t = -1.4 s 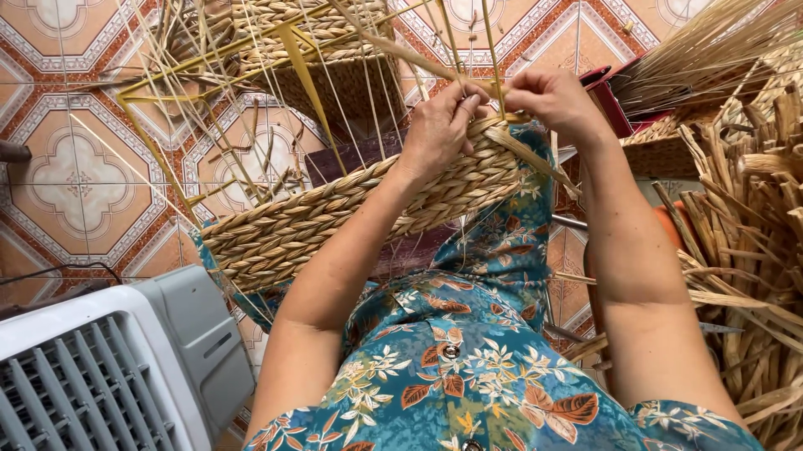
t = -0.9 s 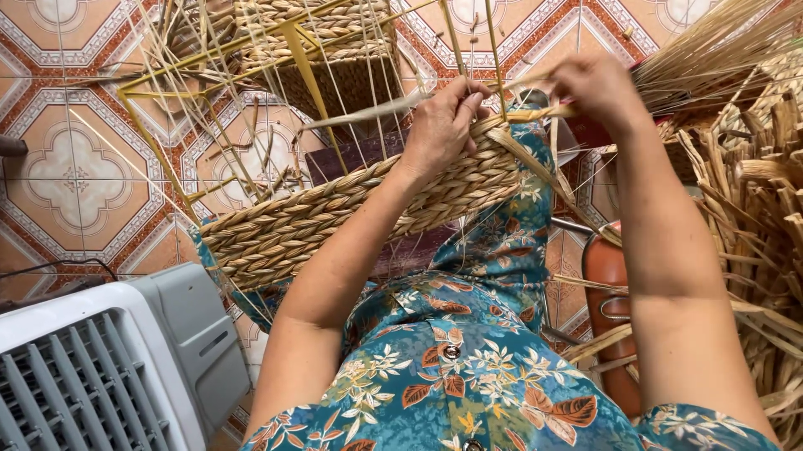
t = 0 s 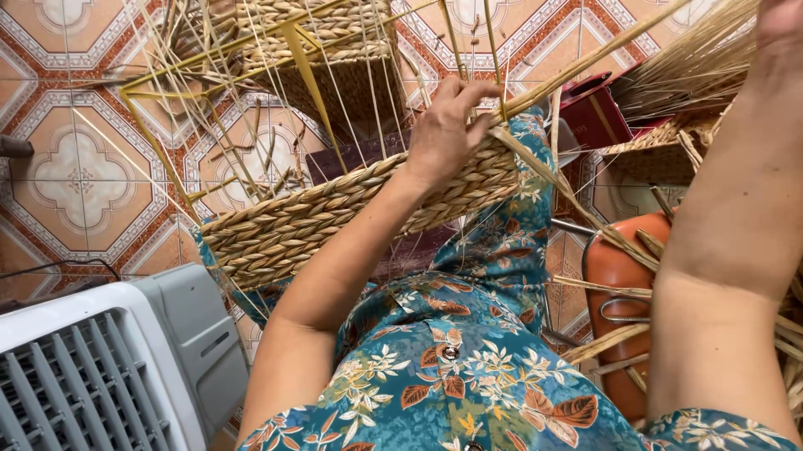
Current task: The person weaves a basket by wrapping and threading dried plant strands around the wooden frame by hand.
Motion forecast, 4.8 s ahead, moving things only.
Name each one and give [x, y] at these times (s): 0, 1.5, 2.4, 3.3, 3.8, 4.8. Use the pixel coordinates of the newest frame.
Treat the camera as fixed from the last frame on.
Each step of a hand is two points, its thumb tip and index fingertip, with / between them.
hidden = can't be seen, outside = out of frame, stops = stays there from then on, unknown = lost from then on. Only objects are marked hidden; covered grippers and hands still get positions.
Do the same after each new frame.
long dried plant strand: [590, 58] [472, 43] [459, 47] [473, 52] [424, 53] [347, 102]
short dried plant strand: [542, 169] hidden hidden [479, 107] [456, 162] [451, 165]
left hand: [491, 114]/[494, 95] [505, 83]/[504, 84] [477, 83]/[471, 89] [470, 118]/[468, 108] [439, 197]/[468, 190] [452, 109]/[439, 56]
right hand: outside/[718, 17] [505, 113]/[496, 109] [508, 124]/[499, 81] [507, 99]/[498, 82] [490, 112]/[479, 82] [482, 110]/[472, 93]

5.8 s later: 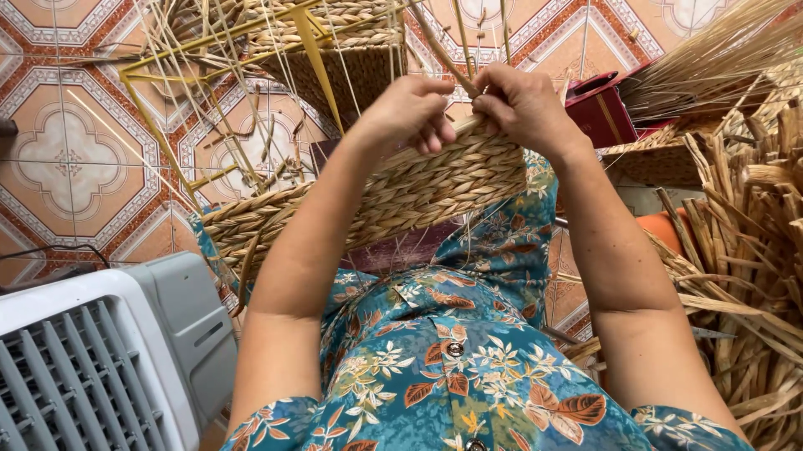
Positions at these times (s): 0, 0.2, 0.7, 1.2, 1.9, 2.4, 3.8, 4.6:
partly woven basket on yellow frame: [366, 198] [363, 198] [367, 197] [375, 186] [381, 188] [378, 186] [378, 186] [374, 195]
long dried plant strand: [395, 159] [270, 227] [429, 145] [438, 143] [410, 163] [377, 189] [377, 189] [359, 198]
short dried plant strand: [442, 53] [470, 33] [438, 125] [432, 129] [429, 125] [405, 128] [405, 128] [385, 110]
thin dried plant strand: hidden hidden hidden hidden [780, 169] [720, 219] [721, 290] [597, 102]
left hand: [444, 96]/[461, 91] [475, 75]/[475, 86] [426, 126]/[417, 113] [432, 146]/[423, 127] [409, 136]/[405, 133] [507, 189]/[515, 154] unknown
right hand: [476, 98]/[475, 97] [484, 91]/[478, 92] [472, 100]/[477, 96] [614, 112]/[604, 107] [787, 194]/[801, 187] [608, 136]/[604, 131] [627, 152]/[636, 132] [509, 127]/[513, 122]

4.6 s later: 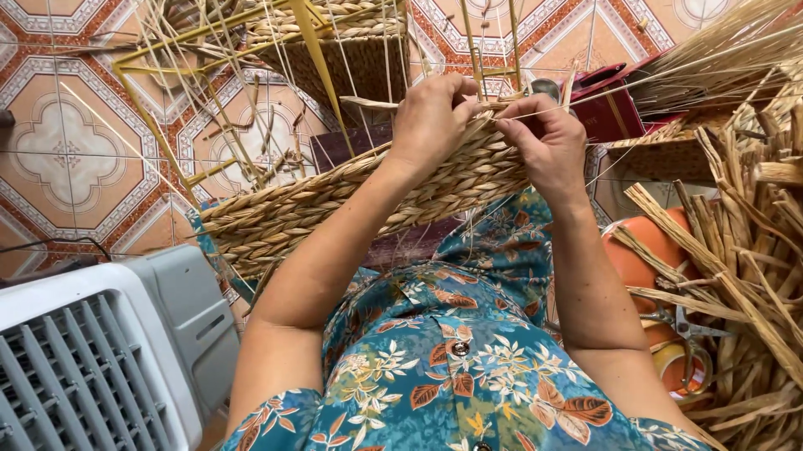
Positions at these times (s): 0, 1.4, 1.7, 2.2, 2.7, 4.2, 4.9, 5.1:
long dried plant strand: [351, 194] [381, 45] [436, 25] [314, 124] hidden hidden hidden hidden
short dried plant strand: [376, 104] [354, 102] [362, 88] hidden hidden hidden hidden hidden
thin dried plant strand: [590, 95] [258, 220] hidden hidden hidden hidden hidden hidden
left hand: [477, 102]/[472, 92] [433, 104]/[437, 106] [452, 74]/[453, 88] [431, 143]/[410, 119] [417, 128]/[405, 115] [346, 58]/[356, 6] [397, 155]/[404, 119] [390, 137]/[389, 128]
right hand: [501, 121]/[506, 116] [449, 98]/[454, 94] [451, 85]/[448, 90] [445, 91]/[447, 86] [435, 107]/[426, 87] [431, 107]/[425, 107] [434, 86]/[431, 76] [413, 117]/[406, 103]

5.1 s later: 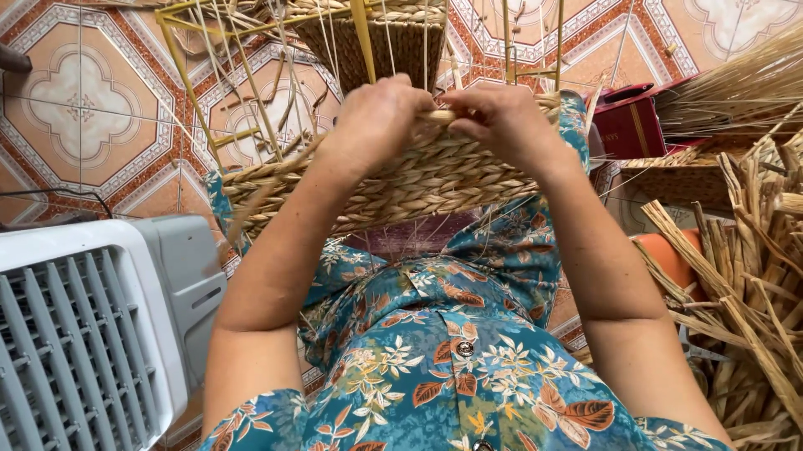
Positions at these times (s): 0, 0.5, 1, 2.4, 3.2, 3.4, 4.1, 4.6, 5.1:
long dried plant strand: hidden hidden hidden hidden hidden hidden [660, 176] [390, 190] [32, 302]
left hand: [427, 128]/[426, 119] [442, 94]/[459, 93] [421, 120]/[413, 93] [413, 52]/[421, 75] [382, 142]/[365, 141] [289, 163]/[282, 160] [175, 178]/[166, 162] [328, 160]/[367, 154] [192, 123]/[214, 107]
right hand: [455, 111]/[450, 96] [463, 96]/[460, 95] [448, 111]/[443, 105] [439, 103]/[438, 100] [436, 104]/[440, 95] [557, 108]/[551, 98] [660, 188]/[656, 188] [427, 192]/[413, 205] [448, 97]/[449, 84]

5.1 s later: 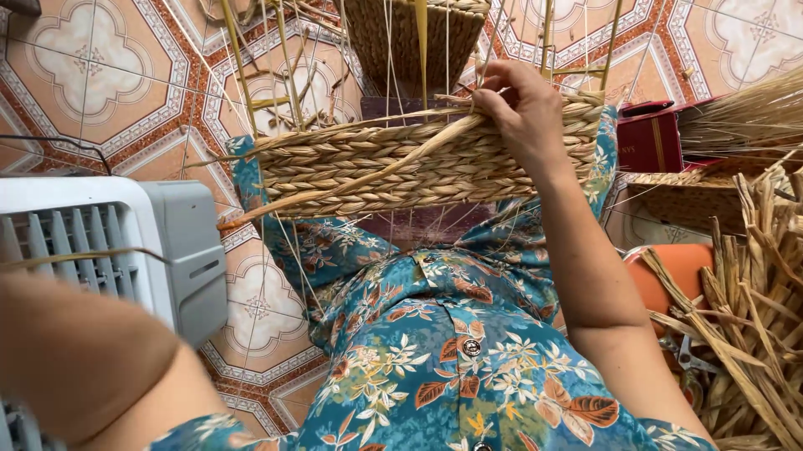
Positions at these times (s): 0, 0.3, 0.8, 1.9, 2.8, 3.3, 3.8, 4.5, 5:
long dried plant strand: [75, 257] [284, 169] [315, 154] [254, 189] hidden hidden hidden hidden hidden
left hand: [252, 84]/[275, 71] [467, 106]/[461, 98] [461, 116]/[452, 110] [408, 131]/[407, 118] [450, 102]/[449, 89] [421, 152]/[423, 105] [410, 110]/[392, 88] [411, 55]/[409, 45] [380, 107]/[389, 97]
right hand: [483, 90]/[486, 77] [485, 99]/[489, 97] [482, 131]/[487, 127] [458, 103]/[458, 80] [446, 99]/[437, 95] [446, 93]/[446, 87] [423, 109]/[432, 103] [423, 101]/[417, 97] [464, 85]/[453, 72]

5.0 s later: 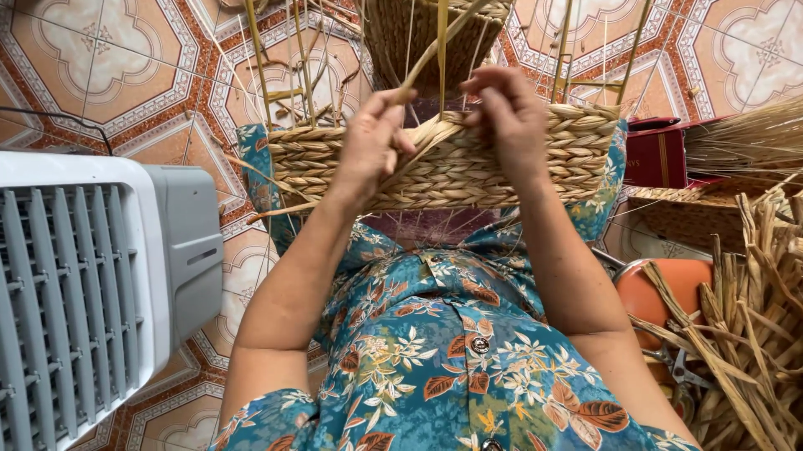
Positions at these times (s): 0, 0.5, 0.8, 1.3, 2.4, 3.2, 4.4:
left hand: [404, 107]/[413, 98] [302, 98]/[311, 94] [213, 106]/[235, 101] [401, 161]/[371, 150] [414, 45]/[425, 63] [398, 116]/[387, 74] [396, 89]/[401, 102]
right hand: [488, 92]/[479, 79] [601, 105]/[598, 97] [597, 105]/[593, 98] [491, 97]/[484, 88] [446, 97]/[442, 91] [424, 107]/[428, 99] [414, 106]/[418, 95]

